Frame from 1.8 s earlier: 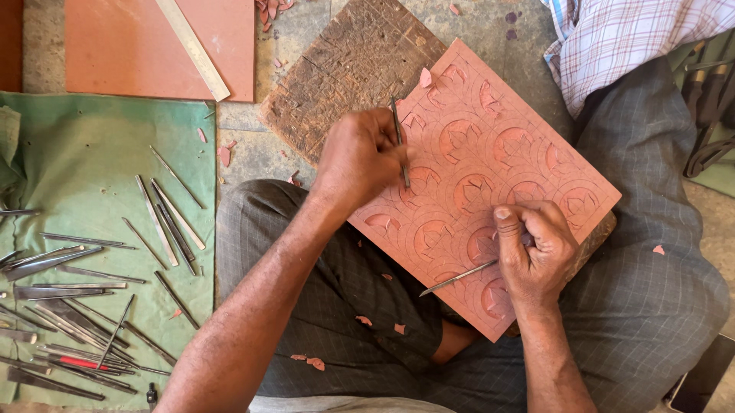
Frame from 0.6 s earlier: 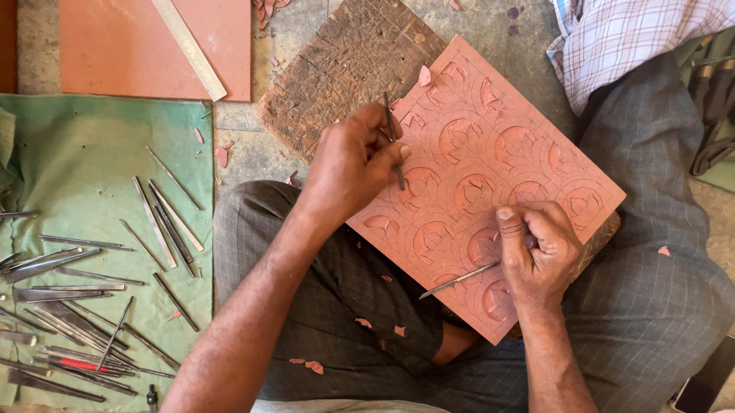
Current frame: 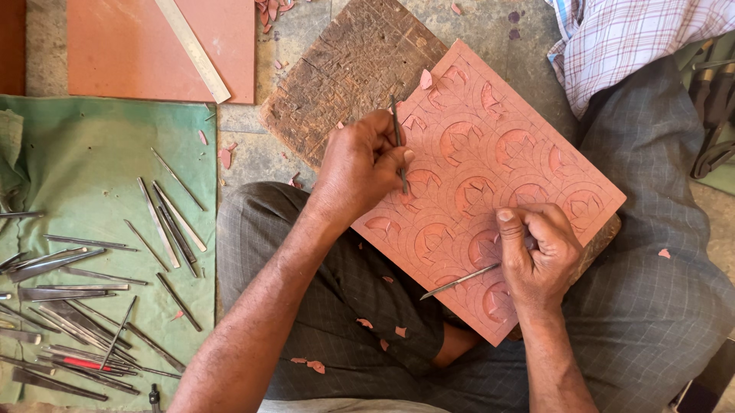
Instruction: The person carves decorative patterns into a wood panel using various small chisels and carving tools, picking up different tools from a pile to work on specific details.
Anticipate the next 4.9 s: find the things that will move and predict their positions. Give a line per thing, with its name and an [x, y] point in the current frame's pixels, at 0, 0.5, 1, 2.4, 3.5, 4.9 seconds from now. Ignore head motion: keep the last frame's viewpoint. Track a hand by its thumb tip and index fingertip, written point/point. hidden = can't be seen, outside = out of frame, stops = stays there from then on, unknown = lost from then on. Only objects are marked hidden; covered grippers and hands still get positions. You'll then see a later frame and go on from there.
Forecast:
dark thin carving chisel: [399, 145] [392, 137] [397, 143] [463, 208] [391, 196] [391, 254]
silver thin carving chisel: [461, 280] [461, 280] [461, 280] [461, 280] [455, 235] [444, 225]
left hand: [408, 151]/[396, 150] [401, 141]/[395, 135] [409, 152]/[396, 150] [446, 244]/[446, 227] [394, 188]/[382, 181] [405, 270]/[401, 262]
right hand: [501, 208]/[504, 215] [504, 208]/[506, 217] [502, 209]/[505, 217] [503, 206]/[508, 219] [511, 205]/[509, 212] [485, 268]/[505, 232]

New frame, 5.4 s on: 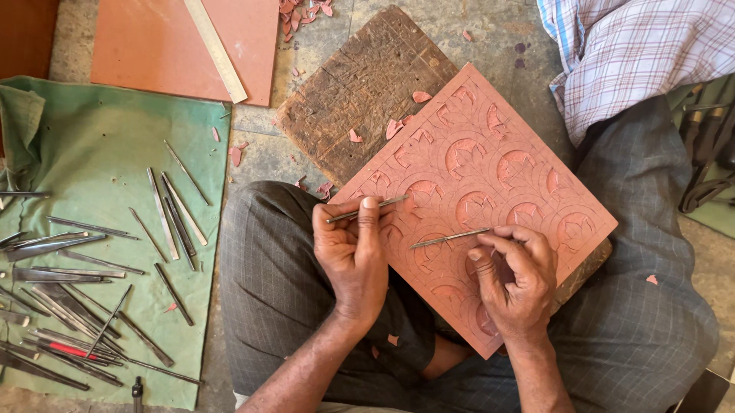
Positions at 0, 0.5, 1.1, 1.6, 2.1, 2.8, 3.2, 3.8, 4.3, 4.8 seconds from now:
dark thin carving chisel: [367, 209] [374, 213] [379, 213] [377, 214] [380, 215] [372, 193] [384, 190] [434, 243] [370, 186] [371, 184]
left hand: [368, 201]/[360, 207] [377, 210]/[368, 216] [381, 211]/[371, 219] [378, 206]/[371, 219] [383, 210]/[375, 222] [381, 180]/[368, 190] [391, 178]/[377, 189] [443, 232]/[436, 211] [376, 178]/[363, 179] [379, 177]/[367, 181]

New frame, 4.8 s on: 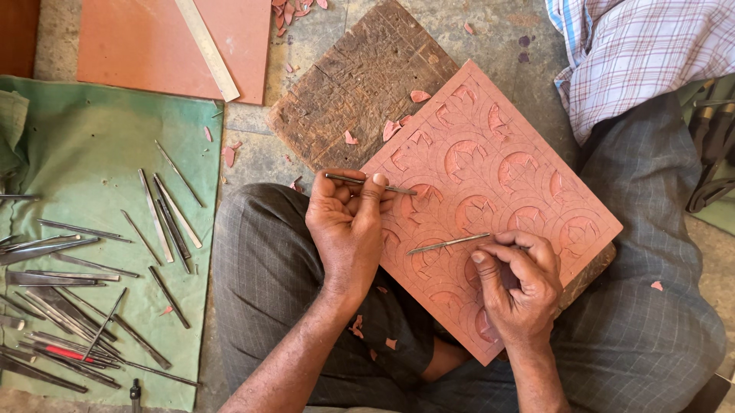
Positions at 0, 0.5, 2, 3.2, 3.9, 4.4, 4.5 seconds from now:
dark thin carving chisel: [370, 184] [380, 176] [376, 204] [387, 165] [401, 239] [383, 173] [383, 173]
left hand: [378, 176]/[365, 181] [392, 171]/[380, 173] [382, 197]/[371, 205] [399, 159]/[389, 161] [403, 227]/[398, 225] [393, 171]/[377, 165] [394, 170]/[378, 166]

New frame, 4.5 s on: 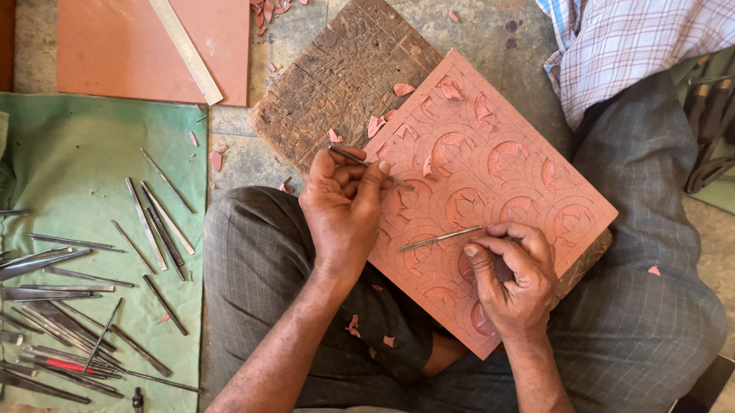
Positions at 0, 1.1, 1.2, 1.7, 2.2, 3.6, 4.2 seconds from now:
dark thin carving chisel: [371, 166] [400, 201] [401, 213] [438, 236] [431, 225] [469, 229] [444, 211]
left hand: [382, 164]/[366, 160] [410, 203]/[400, 185] [416, 221]/[410, 202] [421, 269]/[439, 245] [429, 267]/[441, 235] [416, 241]/[396, 204] [426, 256]/[434, 217]
right hand: [465, 247]/[477, 238] [463, 246]/[475, 238] [465, 246]/[475, 238] [497, 240]/[496, 228] [488, 242]/[491, 232] [471, 236]/[463, 210] [446, 213]/[442, 198]

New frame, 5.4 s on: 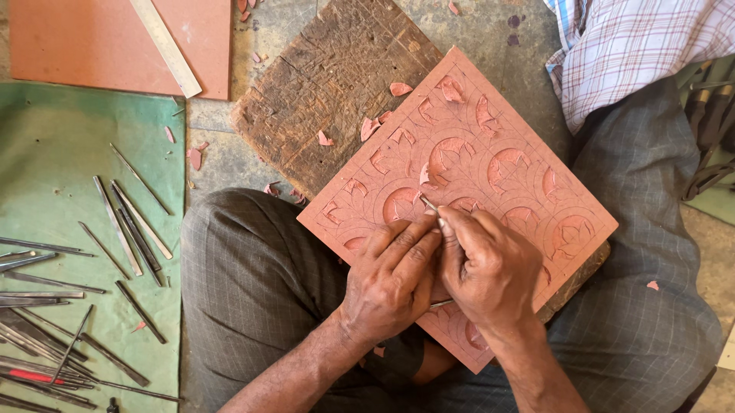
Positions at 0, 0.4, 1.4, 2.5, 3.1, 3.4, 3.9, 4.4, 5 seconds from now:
dark thin carving chisel: [449, 221] [475, 215] [541, 259] [375, 243] [372, 239] [390, 239] [380, 239] [358, 236] [364, 239]
left hand: [431, 256]/[436, 229] [426, 208]/[416, 202] [456, 239]/[390, 168] [356, 233]/[305, 202] [348, 229]/[307, 204] [335, 212]/[299, 190] [299, 212]/[298, 193] [321, 226]/[311, 201] [313, 224]/[311, 201]
right hand: [447, 219]/[446, 205] [471, 215]/[467, 202] [533, 250]/[538, 242] [369, 236]/[366, 222] [362, 225]/[361, 218] [378, 228]/[376, 216] [373, 225]/[374, 215] [349, 227]/[347, 216] [355, 228]/[355, 217]

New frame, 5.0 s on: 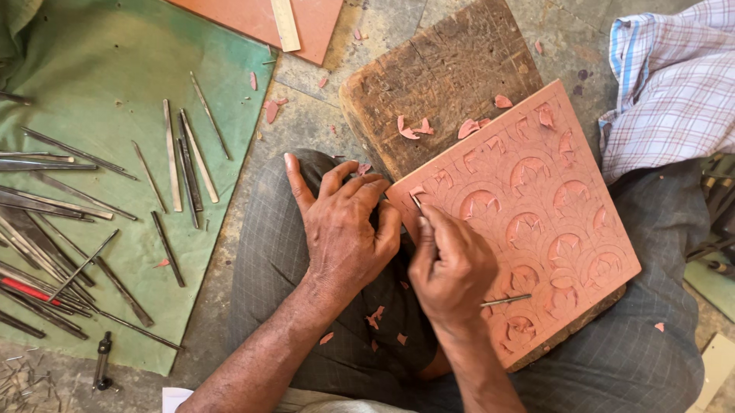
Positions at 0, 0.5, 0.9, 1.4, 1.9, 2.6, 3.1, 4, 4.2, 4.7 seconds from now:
dark thin carving chisel: [432, 226] [460, 234] [483, 224] [473, 214] [470, 208] [474, 212] [468, 213] [475, 205] [487, 202] [468, 205]
left hand: [385, 203]/[384, 182] [409, 202]/[381, 174] [381, 183]/[376, 169] [388, 189]/[379, 176] [388, 187]/[381, 176] [411, 208]/[373, 155] [409, 206]/[378, 160] [414, 203]/[383, 157] [445, 199]/[418, 145] [387, 181]/[389, 148]
right hand: [425, 215]/[427, 204] [455, 223]/[458, 208] [475, 214]/[478, 203] [465, 202]/[466, 200] [466, 194]/[465, 194] [466, 202]/[469, 193] [461, 202]/[463, 197] [463, 191]/[464, 182] [481, 196]/[483, 187] [463, 194]/[465, 188]

